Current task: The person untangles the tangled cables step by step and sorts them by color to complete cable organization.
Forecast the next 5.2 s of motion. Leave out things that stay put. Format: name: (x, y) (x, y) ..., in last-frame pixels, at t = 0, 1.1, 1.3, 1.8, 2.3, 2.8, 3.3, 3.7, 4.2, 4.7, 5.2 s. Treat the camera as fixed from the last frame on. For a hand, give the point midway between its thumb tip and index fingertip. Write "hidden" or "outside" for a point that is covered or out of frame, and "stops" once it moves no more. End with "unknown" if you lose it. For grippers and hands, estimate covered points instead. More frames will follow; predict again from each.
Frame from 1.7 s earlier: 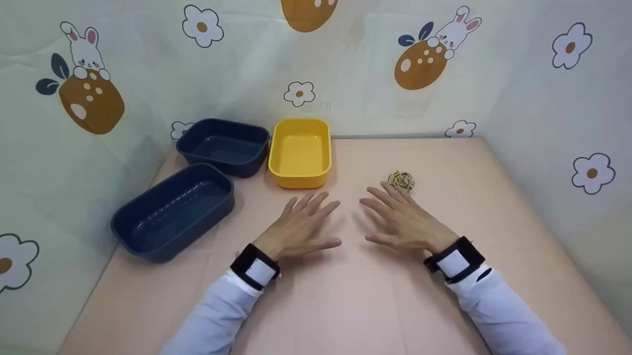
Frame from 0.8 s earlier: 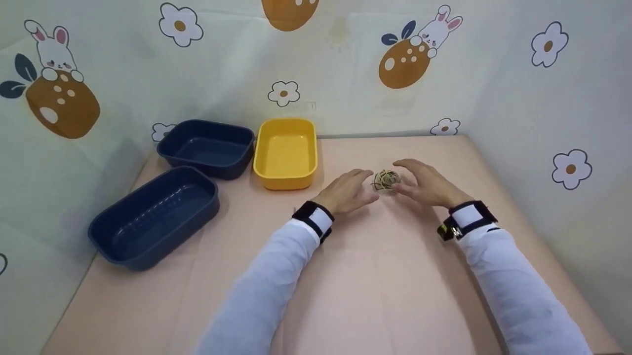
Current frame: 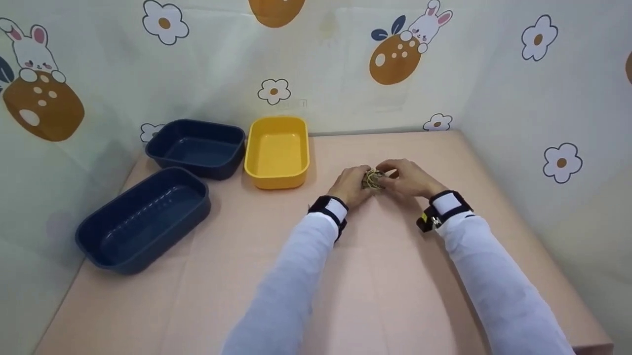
tangled multicolor cable bundle: (372, 179) (335, 190) (324, 198) (331, 208) (335, 212) (340, 216) (348, 214) (354, 210) (352, 214) stops
thin dark cable: hidden hidden hidden hidden hidden hidden (326, 209) (319, 200) (316, 199) (310, 199) (303, 196)
left hand: (371, 185) (330, 194) (322, 202) (320, 213) (316, 215) (317, 218) (316, 218) (302, 206) (286, 193) (268, 183) (250, 178)
right hand: (373, 178) (336, 190) (322, 199) (318, 207) (321, 210) (322, 212) (326, 210) (334, 207) (332, 213) stops

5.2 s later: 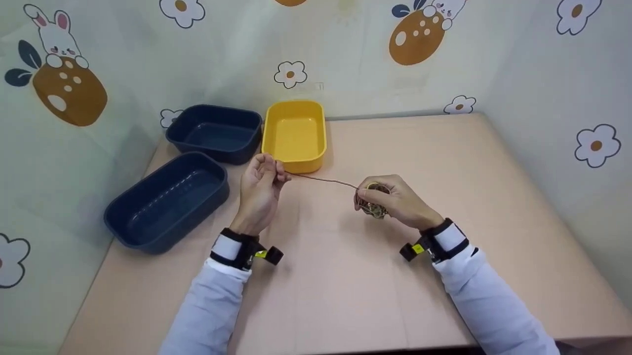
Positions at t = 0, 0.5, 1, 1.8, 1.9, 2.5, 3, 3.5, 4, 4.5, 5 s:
tangled multicolor cable bundle: (374, 199) (381, 195) (399, 185) (398, 184) (397, 184) (393, 186) (390, 187) (376, 196) (374, 200) (377, 201) (381, 201)
thin dark cable: (322, 179) (317, 170) (317, 159) (283, 114) (287, 123) (303, 137) stops
thin dark cable: hidden hidden hidden hidden hidden hidden hidden hidden (354, 189) (350, 188) (342, 186)
left hand: (268, 162) (253, 156) (258, 159) (254, 133) (260, 133) (279, 153) (319, 164) (351, 197) (347, 198) (335, 190) (317, 182)
right hand: (354, 200) (361, 195) (378, 185) (377, 181) (377, 181) (373, 183) (372, 181) (357, 193) (353, 200) (355, 203) (360, 207)

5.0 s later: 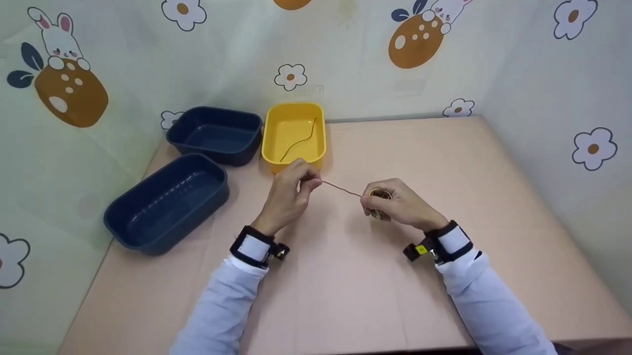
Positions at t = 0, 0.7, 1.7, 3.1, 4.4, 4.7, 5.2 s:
tangled multicolor cable bundle: (380, 203) (383, 204) (389, 203) (427, 194) (411, 194) stops
thin dark cable: (342, 188) (338, 187) (332, 181) (274, 192) (280, 104) (303, 124) (308, 137)
left hand: (317, 184) (306, 178) (289, 169) (226, 152) (261, 129) (283, 144) (282, 156)
right hand: (360, 209) (364, 213) (369, 211) (405, 199) (392, 198) stops

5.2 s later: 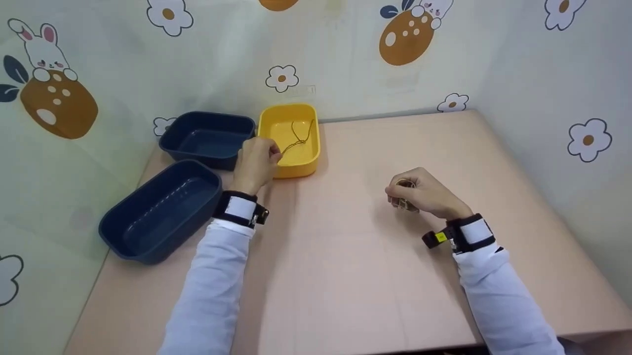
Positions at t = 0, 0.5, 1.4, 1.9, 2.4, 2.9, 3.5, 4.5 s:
tangled multicolor cable bundle: (404, 194) (403, 195) (366, 182) (353, 190) (353, 189) (361, 187) (361, 189) (371, 186)
thin dark cable: hidden hidden hidden hidden hidden (338, 180) (331, 181) (326, 186)
left hand: (276, 159) (278, 160) (344, 192) (341, 192) (335, 187) (330, 183) (329, 183) (325, 191)
right hand: (385, 200) (384, 201) (354, 167) (343, 174) (335, 183) (340, 186) (343, 191) (351, 184)

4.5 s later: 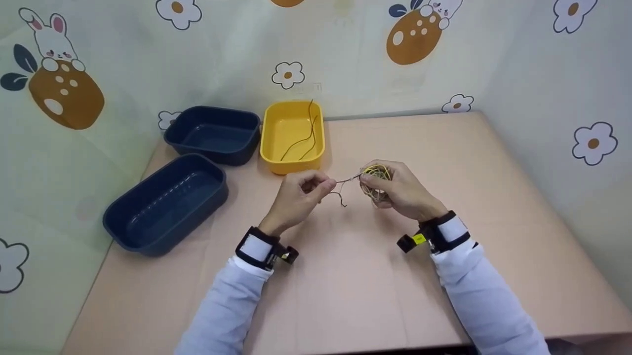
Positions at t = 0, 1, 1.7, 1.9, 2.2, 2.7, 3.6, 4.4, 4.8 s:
tangled multicolor cable bundle: (376, 183) (383, 179) (394, 171) (410, 165) (394, 171) (376, 182) (417, 161) (440, 155) (432, 155)
thin dark cable: (331, 182) (314, 165) (277, 152) (260, 154) (280, 153) (307, 165) (338, 153) (325, 174) (304, 135)
thin pale pink cable: hidden (350, 178) (359, 173) (361, 172) (365, 169) (350, 184) (399, 152) (418, 142) (410, 143)
left hand: (330, 188) (315, 169) (271, 154) (259, 151) (278, 156) (302, 162) (285, 156) (291, 189) (278, 163)
right hand: (356, 181) (363, 177) (377, 166) (391, 156) (374, 167) (353, 179) (403, 148) (428, 139) (418, 140)

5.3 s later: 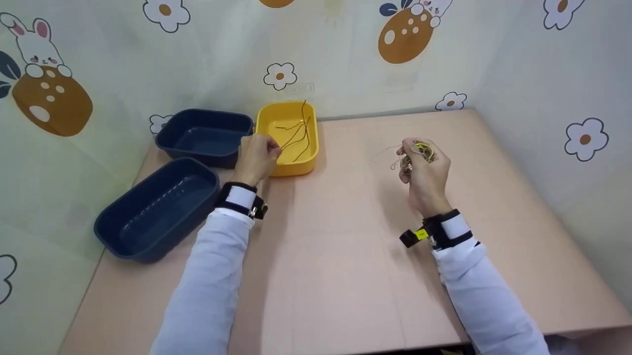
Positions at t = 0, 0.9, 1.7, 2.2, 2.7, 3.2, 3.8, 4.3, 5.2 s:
tangled multicolor cable bundle: (416, 157) (395, 163) (380, 174) (381, 173) (380, 175) stops
thin pale pink cable: (393, 148) (369, 158) (354, 169) (348, 174) (340, 169) (336, 167) (328, 165) (323, 163) (317, 164)
left hand: (275, 152) (319, 160) (338, 179) (329, 184) (305, 171) (298, 167) (280, 158) (266, 152) (251, 148)
right hand: (399, 145) (377, 155) (357, 170) (358, 171) (358, 173) (361, 175) (363, 177) (364, 180) (367, 182)

